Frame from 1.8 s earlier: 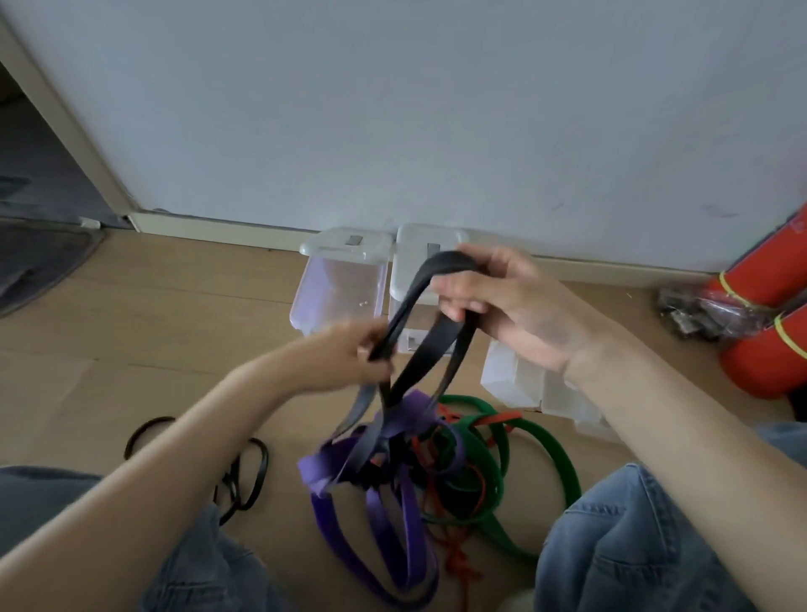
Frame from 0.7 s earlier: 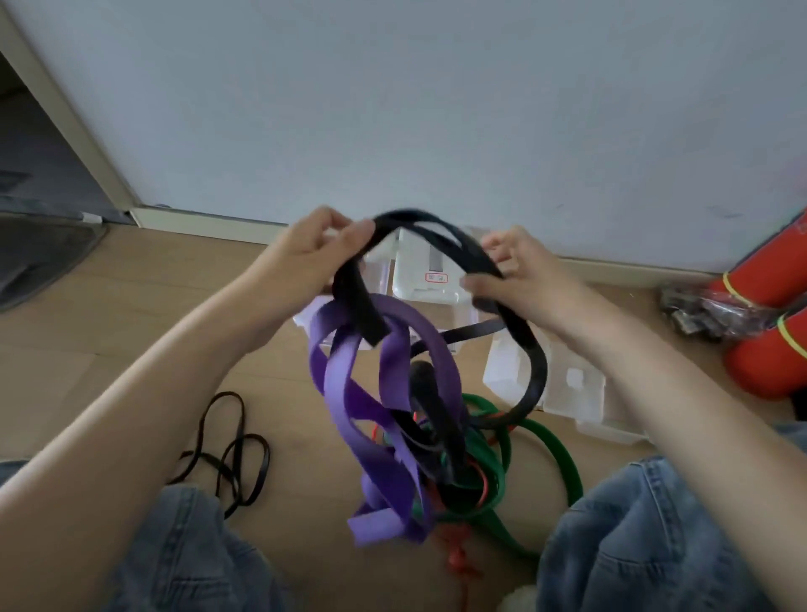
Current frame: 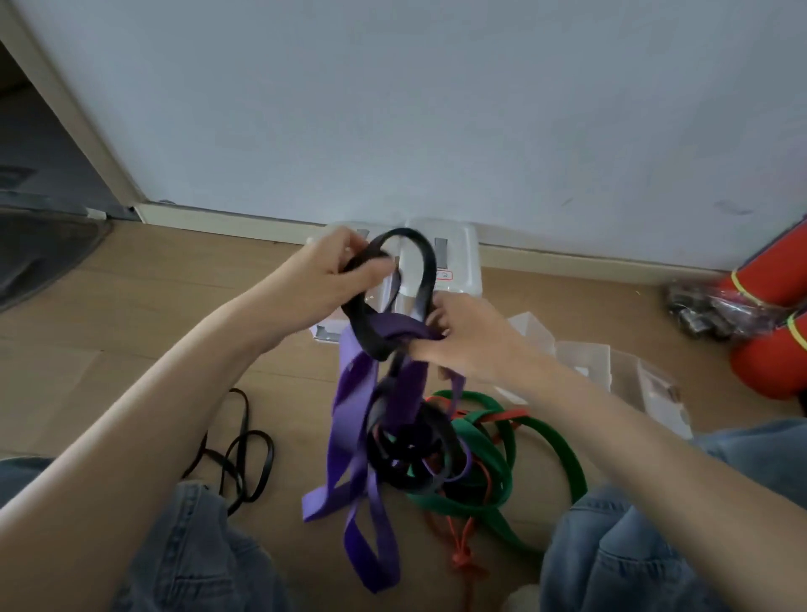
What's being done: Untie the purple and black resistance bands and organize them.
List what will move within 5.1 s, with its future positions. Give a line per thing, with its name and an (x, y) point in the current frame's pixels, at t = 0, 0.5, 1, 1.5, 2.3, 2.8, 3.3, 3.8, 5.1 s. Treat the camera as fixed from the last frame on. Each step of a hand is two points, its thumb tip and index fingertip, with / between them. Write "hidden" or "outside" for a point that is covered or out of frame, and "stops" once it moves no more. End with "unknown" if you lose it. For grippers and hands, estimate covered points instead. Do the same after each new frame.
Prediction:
purple resistance band: (357, 404) (417, 406) (410, 400) (402, 335) (404, 337) (373, 349) (461, 347) (417, 361) (381, 417)
wide black resistance band: (397, 372) (462, 388) (447, 407) (447, 392) (431, 458) (421, 471) (433, 451) (345, 432) (375, 384)
left hand: (394, 259)/(382, 264) (413, 336)/(408, 303) (393, 340)/(412, 286) (380, 375)/(384, 343) (414, 320)/(416, 296) (368, 242)/(357, 234) (425, 334)/(419, 333) (433, 330)/(430, 331) (392, 282)/(393, 256)
right hand: (394, 350)/(410, 341) (451, 321)/(458, 301) (424, 305)/(433, 298) (448, 241)/(455, 222) (406, 360)/(397, 301) (451, 305)/(454, 304) (462, 249)/(456, 256) (461, 320)/(453, 323) (406, 385)/(398, 353)

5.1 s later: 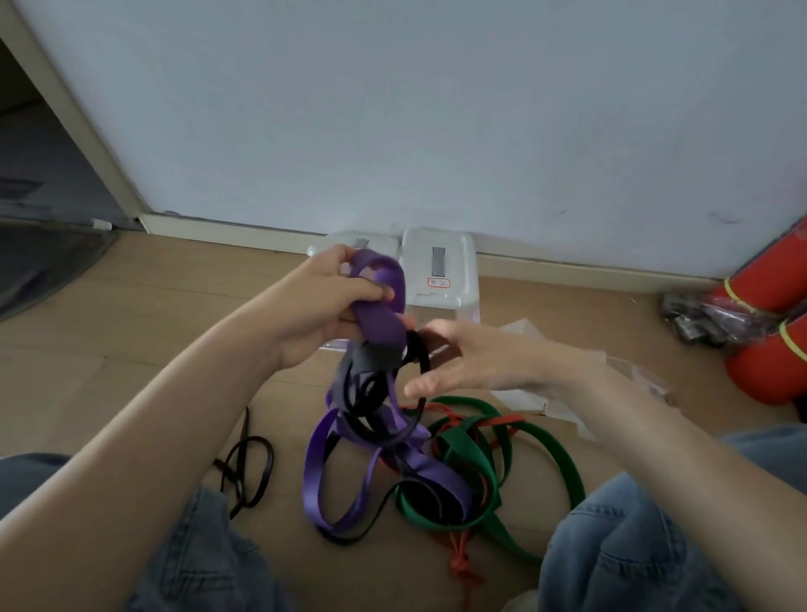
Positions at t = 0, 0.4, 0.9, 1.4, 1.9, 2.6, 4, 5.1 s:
purple resistance band: (378, 416) (380, 426) (389, 432) (381, 439) (375, 429) (392, 360) (383, 362) (376, 382)
wide black resistance band: (372, 385) (430, 337) (440, 331) (358, 395) (381, 384) (418, 373) (371, 446) (345, 441)
left hand: (389, 287)/(390, 262) (386, 270)/(395, 277) (410, 291)/(415, 303) (368, 255)/(381, 291) (327, 259)/(345, 290) (384, 234)/(383, 245) (395, 358)/(387, 348) (379, 312)/(375, 309)
right hand: (402, 386)/(395, 355) (452, 279)/(432, 301) (482, 208)/(447, 239) (418, 329)/(421, 344) (420, 380)/(413, 368) (478, 219)/(474, 202) (445, 326)/(446, 236) (442, 343)/(466, 335)

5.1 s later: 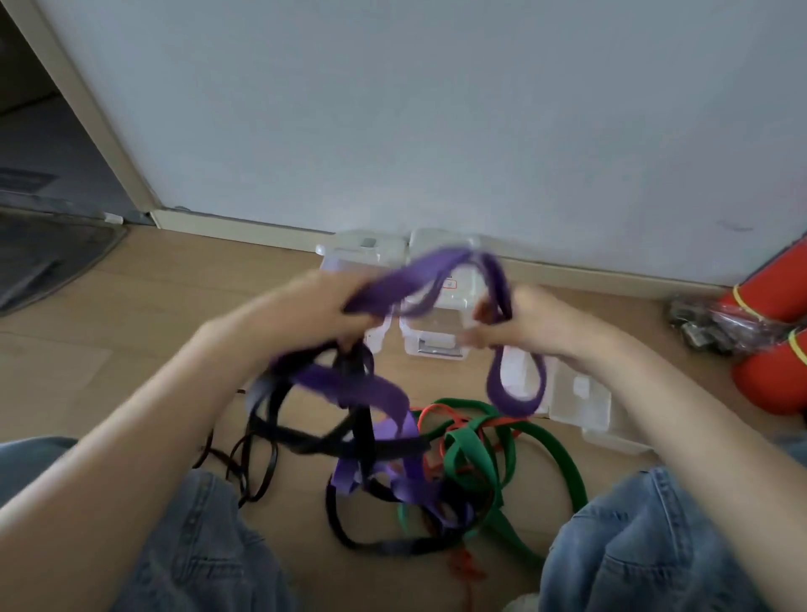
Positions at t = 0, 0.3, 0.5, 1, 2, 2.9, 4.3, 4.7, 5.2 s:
purple resistance band: (385, 379) (413, 321) (374, 399) (434, 386) (445, 334) (429, 336) (400, 367) (385, 364) (416, 412)
wide black resistance band: (353, 435) (369, 461) (368, 462) (402, 460) (380, 457) (370, 452) (397, 436) (413, 372) (460, 356)
left hand: (388, 310)/(385, 306) (420, 313)/(409, 305) (355, 307)/(348, 297) (419, 375)/(421, 364) (410, 382)/(415, 369) (411, 321)/(402, 286) (417, 251)/(406, 276) (365, 282)/(349, 291) (436, 364)/(448, 326)
right hand: (451, 342)/(474, 335) (432, 358)/(429, 291) (450, 337)/(456, 269) (442, 316)/(431, 301) (456, 284)/(463, 265) (424, 345)/(430, 309) (385, 407)/(405, 390) (480, 278)/(482, 278) (474, 243)/(475, 247)

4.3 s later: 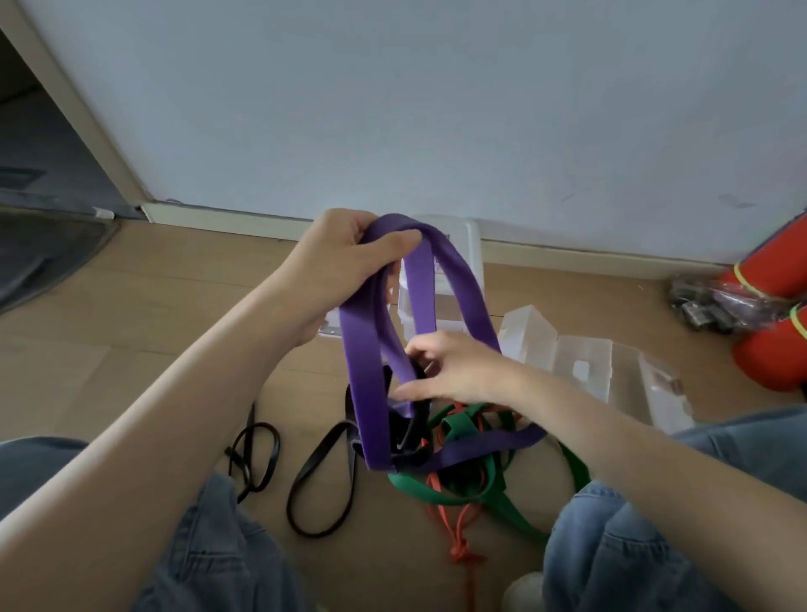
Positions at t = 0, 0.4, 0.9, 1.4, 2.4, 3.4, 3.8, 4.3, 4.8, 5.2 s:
purple resistance band: (397, 353) (384, 352) (420, 396) (374, 387) (435, 424) (417, 393) (392, 359) (393, 381) (418, 421) (472, 379)
wide black resistance band: (397, 423) (411, 358) (458, 340) (409, 348) (433, 329) (427, 311) (446, 322) (389, 370) (423, 357) (434, 391)
left hand: (412, 233)/(401, 260) (359, 268)/(343, 278) (435, 350)/(446, 311) (374, 218)/(372, 255) (432, 374)/(434, 372) (443, 315)/(446, 317) (388, 327)/(389, 299) (382, 265)/(392, 272) (373, 299)/(362, 286) (461, 318)/(461, 332)
right hand: (384, 394)/(404, 377) (477, 261)/(480, 260) (470, 223)/(471, 227) (471, 276)/(468, 289) (497, 189)/(483, 218) (442, 251)/(431, 279) (566, 171)/(552, 193) (443, 266)/(435, 295) (481, 260)/(472, 259) (469, 235)/(483, 240)

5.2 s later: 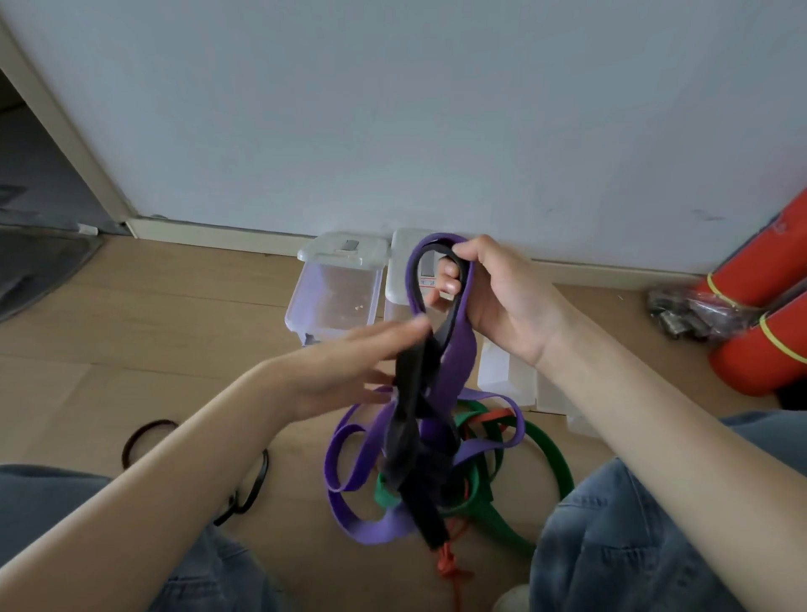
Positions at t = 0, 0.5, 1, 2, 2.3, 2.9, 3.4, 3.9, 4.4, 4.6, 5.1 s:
purple resistance band: (441, 391) (390, 384) (380, 435) (380, 435) (393, 425) (388, 420) (400, 429) (409, 435) (402, 459) stops
wide black resistance band: (414, 404) (346, 341) (342, 334) (361, 363) (408, 344) (400, 328) (375, 348) (422, 353) (384, 330) (418, 308) (410, 324)
left hand: (437, 332)/(441, 345) (334, 289)/(343, 296) (375, 256)/(381, 269) (363, 233)/(377, 259) (405, 318)/(382, 363) (393, 311)/(405, 292) (392, 297)/(393, 311) (365, 381)/(384, 344) (374, 319)/(383, 276) (337, 344)/(354, 291) (394, 385)/(412, 376)
right hand: (445, 252)/(457, 257) (468, 284)/(471, 288) (394, 369)/(373, 308) (368, 359)/(379, 360) (433, 266)/(430, 270) (466, 281)/(468, 299) (381, 367)/(386, 294) (439, 321)/(445, 319) (414, 287)/(420, 306) (504, 210)/(509, 232) (484, 210)/(475, 223)

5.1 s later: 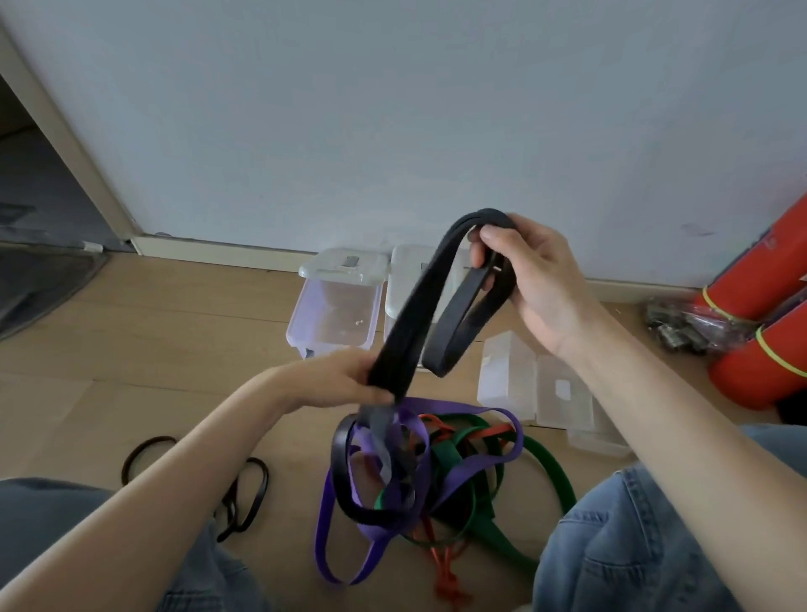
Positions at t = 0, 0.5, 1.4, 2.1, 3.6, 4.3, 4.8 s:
purple resistance band: (410, 473) (410, 473) (410, 473) (410, 473) (382, 420) (362, 418) (360, 355)
wide black resistance band: (410, 341) (373, 377) (411, 334) (392, 373) (450, 363) (425, 359) (382, 375)
left hand: (394, 400)/(412, 392) (408, 332)/(418, 348) (385, 395)/(387, 396) (387, 373)/(391, 355) (369, 364)/(362, 314) (345, 367)/(360, 321) (356, 254)/(369, 252)
right hand: (480, 231)/(471, 244) (410, 375)/(396, 279) (463, 264)/(455, 263) (404, 369)/(392, 352) (456, 284)/(470, 284) (465, 274)/(476, 308) (432, 394)/(413, 338)

